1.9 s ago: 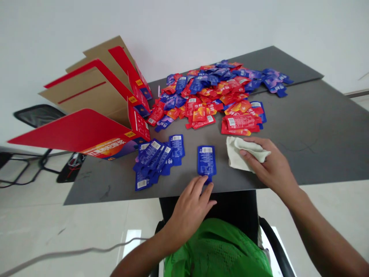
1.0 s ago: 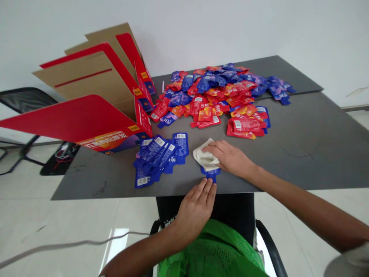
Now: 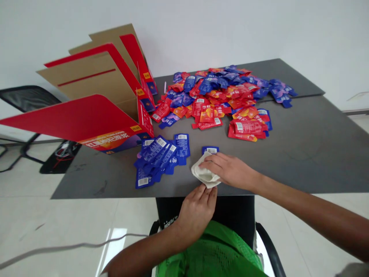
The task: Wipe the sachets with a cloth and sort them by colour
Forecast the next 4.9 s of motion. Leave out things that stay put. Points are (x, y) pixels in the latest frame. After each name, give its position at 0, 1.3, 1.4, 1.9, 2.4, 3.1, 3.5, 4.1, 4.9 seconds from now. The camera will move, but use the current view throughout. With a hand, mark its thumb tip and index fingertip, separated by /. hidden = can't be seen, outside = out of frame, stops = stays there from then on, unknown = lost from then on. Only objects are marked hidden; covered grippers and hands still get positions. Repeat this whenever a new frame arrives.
white cloth: (205, 171) (206, 158) (204, 147) (207, 168) (208, 171) (223, 124) (226, 125) stops
blue sachet: (210, 151) (211, 174) (211, 166) (210, 151) (209, 151) (210, 159) (210, 159) (210, 159) (207, 158)
left hand: (211, 196)/(215, 188) (212, 196)/(215, 188) (212, 196)/(215, 187) (211, 196)/(215, 188) (212, 197)/(215, 188) (225, 184)/(221, 169) (223, 194)/(216, 168) (205, 176)/(208, 162) (207, 176)/(204, 170)
right hand: (213, 169)/(202, 161) (214, 162)/(203, 153) (212, 149)/(203, 140) (216, 169)/(204, 160) (217, 168)/(205, 159) (225, 128)/(224, 112) (226, 127)/(228, 115) stops

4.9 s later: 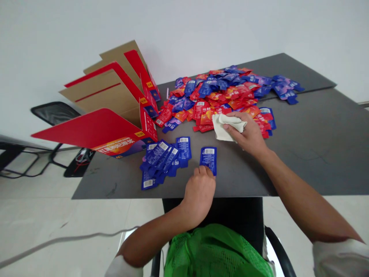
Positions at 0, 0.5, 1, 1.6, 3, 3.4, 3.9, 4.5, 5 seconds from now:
white cloth: (227, 126) (227, 127) (211, 151) (208, 143) (224, 124) (230, 124) (231, 124) (229, 126) (233, 123)
blue sachet: (208, 160) (208, 155) (211, 170) (211, 167) (212, 162) (211, 156) (164, 146) (156, 151) (155, 160)
left hand: (208, 178)/(206, 171) (200, 169)/(199, 156) (217, 204)/(214, 188) (212, 196)/(218, 186) (224, 179)/(211, 161) (213, 171)/(212, 167) (179, 154)/(177, 155) (157, 161)/(157, 156) (159, 163)/(156, 155)
right hand: (225, 127)/(227, 116) (226, 128)/(227, 117) (214, 153)/(209, 141) (213, 148)/(205, 137) (224, 127)/(223, 113) (229, 124)/(230, 112) (230, 124)/(229, 113) (227, 126)/(227, 118) (230, 123)/(232, 112)

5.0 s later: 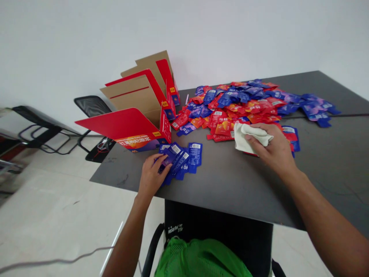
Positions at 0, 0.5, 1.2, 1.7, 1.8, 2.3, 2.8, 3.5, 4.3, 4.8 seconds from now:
white cloth: (250, 138) (250, 138) (251, 137) (251, 138) (251, 138) (256, 134) (255, 135) (253, 137) (272, 128) (341, 111)
blue sachet: (166, 161) (165, 164) (157, 161) hidden hidden hidden hidden hidden hidden hidden
left hand: (169, 165)/(167, 156) (169, 168)/(164, 158) (155, 174)/(159, 166) (183, 145)/(189, 143) (184, 146)/(189, 146) (191, 145)/(191, 143) (162, 156)/(167, 158) (157, 183)/(157, 176) (197, 171)/(190, 179) (225, 141)/(222, 141)
right hand: (247, 138)/(250, 127) (248, 137)/(251, 126) (247, 137)/(251, 126) (247, 137)/(250, 127) (247, 137)/(249, 128) (254, 134)/(256, 124) (250, 136)/(254, 125) (247, 137)/(250, 128) (266, 129)/(276, 117) (342, 112)/(356, 101)

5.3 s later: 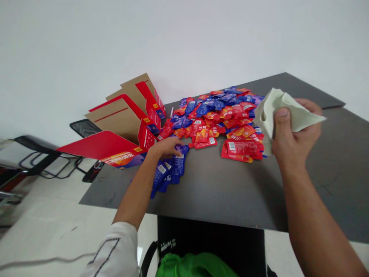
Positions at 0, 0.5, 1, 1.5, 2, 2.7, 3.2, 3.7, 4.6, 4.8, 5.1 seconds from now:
white cloth: (283, 112) (280, 114) (271, 117) (255, 122) (236, 133) (213, 162) (211, 168) (209, 182) (205, 191) (206, 198) (213, 167)
blue sachet: (181, 148) (185, 144) (214, 198) (210, 195) (208, 194) (200, 195) (199, 195) (196, 201) (193, 204) (202, 180) (198, 195)
left hand: (181, 155)/(185, 147) (183, 145)/(184, 144) (218, 186)/(214, 179) (213, 198)/(210, 178) (203, 231)/(212, 223) (202, 231)/(211, 225) stops
right hand: (281, 113)/(291, 102) (276, 115)/(285, 104) (267, 118)/(275, 108) (252, 124)/(261, 112) (232, 135)/(237, 123) (218, 166)/(210, 156) (219, 171)/(210, 161) (217, 186)/(206, 175) (214, 193)/(203, 180) (214, 201)/(202, 189) (218, 172)/(211, 159)

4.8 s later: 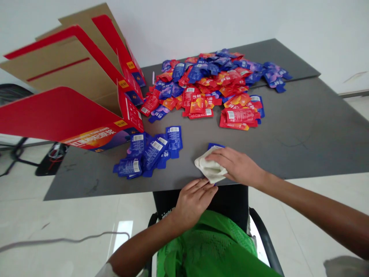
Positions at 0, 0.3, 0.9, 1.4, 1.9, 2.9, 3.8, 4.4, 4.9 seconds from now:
white cloth: (210, 166) (217, 136) (217, 137) (215, 134) (212, 146) (209, 170) (268, 147) (273, 147) (273, 148)
blue sachet: (216, 147) (214, 162) (214, 162) (214, 160) (214, 165) (216, 149) (216, 157) (214, 156) (205, 155)
left hand: (213, 193)/(218, 189) (213, 194)/(218, 189) (213, 194)/(218, 189) (212, 193)/(218, 189) (213, 193)/(218, 189) (213, 192)/(219, 189) (227, 186)/(219, 161) (214, 177)/(211, 175) (199, 165)/(195, 169)
right hand: (218, 167)/(206, 158) (222, 140)/(215, 128) (222, 141)/(215, 128) (221, 139)/(214, 127) (219, 148)/(210, 138) (220, 167)/(207, 158) (265, 145)/(271, 133) (270, 146)/(276, 135) (270, 147)/(277, 135)

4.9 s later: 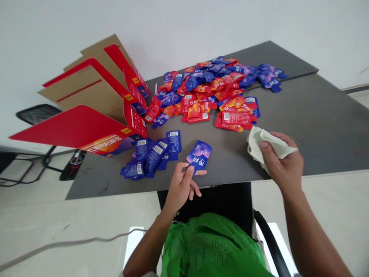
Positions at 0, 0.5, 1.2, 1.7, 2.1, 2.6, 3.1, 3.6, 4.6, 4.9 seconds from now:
white cloth: (266, 147) (250, 144) (202, 134) (201, 137) (199, 145) (200, 164) (223, 125) (235, 125) (235, 127) (234, 128)
blue sachet: (199, 155) (204, 161) (203, 161) (204, 162) (204, 163) (203, 147) (205, 156) (206, 151) (139, 158) (145, 155)
left hand: (193, 165)/(191, 169) (208, 194)/(207, 184) (202, 193)/(209, 185) (202, 192)/(208, 183) (202, 192)/(208, 185) (203, 191)/(207, 186) (215, 182)/(212, 174) (214, 166)/(206, 159) (137, 154)/(138, 163) (141, 153)/(138, 149)
right hand: (263, 146)/(270, 134) (244, 142)/(250, 130) (207, 140)/(199, 129) (205, 139)/(198, 128) (205, 147)/(197, 138) (209, 166)/(196, 159) (221, 127)/(223, 113) (232, 124)/(237, 113) (230, 127)/(233, 117) (229, 129)/(232, 118)

